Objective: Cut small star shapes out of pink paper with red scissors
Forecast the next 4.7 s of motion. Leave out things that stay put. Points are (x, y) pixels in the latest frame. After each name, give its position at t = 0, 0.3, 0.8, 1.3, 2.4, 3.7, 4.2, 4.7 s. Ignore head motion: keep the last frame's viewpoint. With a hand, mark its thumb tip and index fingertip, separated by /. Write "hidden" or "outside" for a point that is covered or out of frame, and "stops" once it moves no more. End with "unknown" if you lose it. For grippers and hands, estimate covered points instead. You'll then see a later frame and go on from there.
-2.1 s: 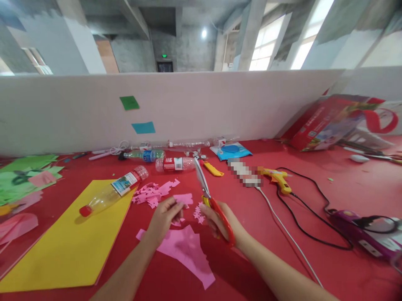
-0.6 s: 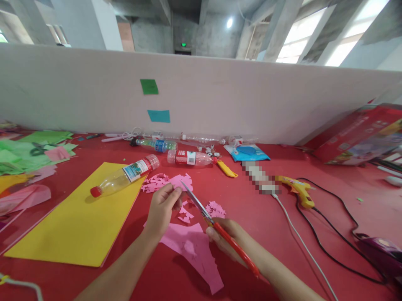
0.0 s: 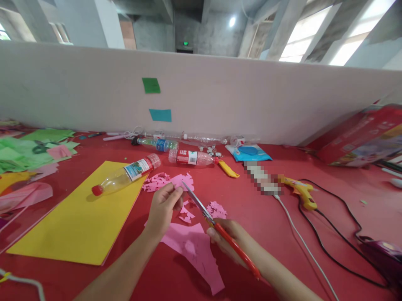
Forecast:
left hand: (184, 188)/(181, 201) (184, 188)/(180, 201) (178, 187)/(177, 195) (184, 191)/(181, 202) (185, 191)/(180, 201) (179, 182)/(176, 188) (178, 183)/(177, 189) (178, 185)/(178, 194)
right hand: (201, 229)/(219, 241) (202, 228)/(219, 241) (204, 230)/(217, 243) (208, 232)/(214, 247) (199, 231)/(215, 246) (198, 228)/(209, 244) (196, 232)/(209, 245) unknown

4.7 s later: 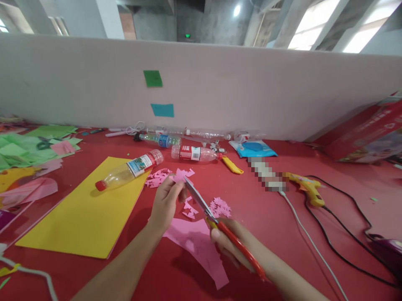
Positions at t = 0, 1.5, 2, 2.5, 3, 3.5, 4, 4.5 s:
left hand: (182, 181)/(182, 191) (182, 181)/(181, 194) (183, 180)/(181, 194) (182, 181)/(179, 193) (182, 181)/(180, 193) (180, 182)/(177, 190) (188, 185)/(183, 194) (189, 185)/(184, 193)

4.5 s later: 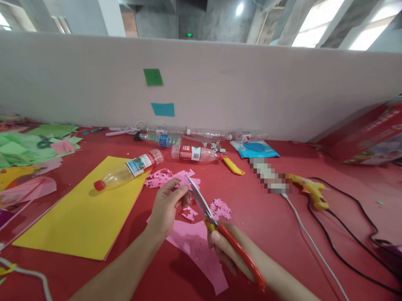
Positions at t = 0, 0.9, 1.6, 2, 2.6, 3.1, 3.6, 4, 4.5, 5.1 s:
left hand: (188, 186)/(183, 194) (188, 187)/(185, 196) (188, 187)/(184, 193) (184, 183)/(183, 193) (180, 182)/(179, 189) (181, 184)/(180, 193) (180, 183)/(177, 193) (180, 183)/(178, 193) (183, 186)/(180, 200) (185, 186)/(181, 201)

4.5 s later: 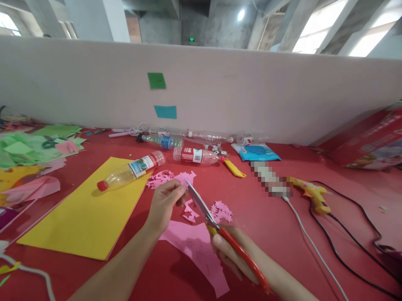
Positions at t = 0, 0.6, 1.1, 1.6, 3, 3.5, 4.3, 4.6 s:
left hand: (185, 187)/(182, 201) (186, 188)/(182, 202) (186, 188)/(183, 203) (182, 184)/(181, 194) (181, 183)/(182, 193) (181, 183)/(181, 194) (181, 184)/(181, 193) (181, 183)/(181, 188)

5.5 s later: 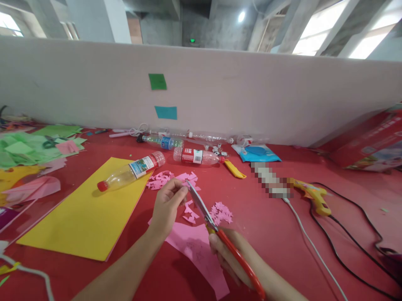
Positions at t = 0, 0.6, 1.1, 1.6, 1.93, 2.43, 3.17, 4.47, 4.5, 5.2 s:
red-handled scissors: (219, 233) (229, 218) (234, 217) (235, 217) (221, 227) (222, 227) (220, 230) stops
small pink paper piece: (187, 183) (202, 205) (214, 227) (213, 220) (184, 181) (183, 181) (185, 184) stops
left hand: (188, 187)/(184, 194) (202, 206)/(198, 211) (216, 232)/(211, 233) (214, 218)/(208, 222) (184, 186)/(182, 192) (181, 183)/(180, 189) (185, 186)/(184, 194) (185, 187)/(184, 195) (185, 187)/(184, 195) (186, 188)/(184, 200)
right hand: (203, 235)/(216, 251) (211, 220)/(220, 236) (214, 222)/(222, 232) (213, 218)/(223, 231) (207, 236)/(221, 245) (209, 235)/(226, 246) (207, 234)/(221, 248) (206, 233)/(224, 247) (206, 233)/(224, 247) (211, 231)/(224, 248)

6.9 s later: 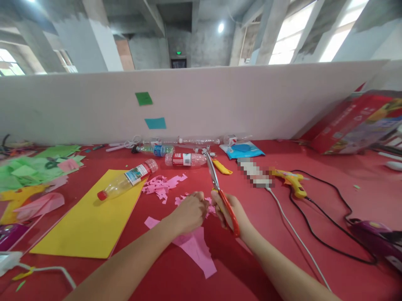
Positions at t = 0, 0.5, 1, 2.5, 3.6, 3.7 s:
red-handled scissors: (220, 193) (221, 192) (217, 193) (213, 200) (206, 210) (206, 211)
large pink paper sheet: (192, 243) (192, 243) (192, 243) (189, 233) (184, 232) (183, 232)
small bunch of pink paper scraps: (181, 200) (187, 210) hidden hidden hidden hidden
left hand: (205, 208)/(205, 215) (189, 197)/(188, 190) (178, 189)/(181, 187) (189, 202)/(191, 194) (177, 183)/(177, 189) (175, 182)/(175, 190)
right hand: (209, 190)/(215, 207) (208, 188)/(218, 203) (205, 192)/(216, 206) (201, 207)/(211, 213) (195, 219)/(211, 223) (195, 219)/(211, 225)

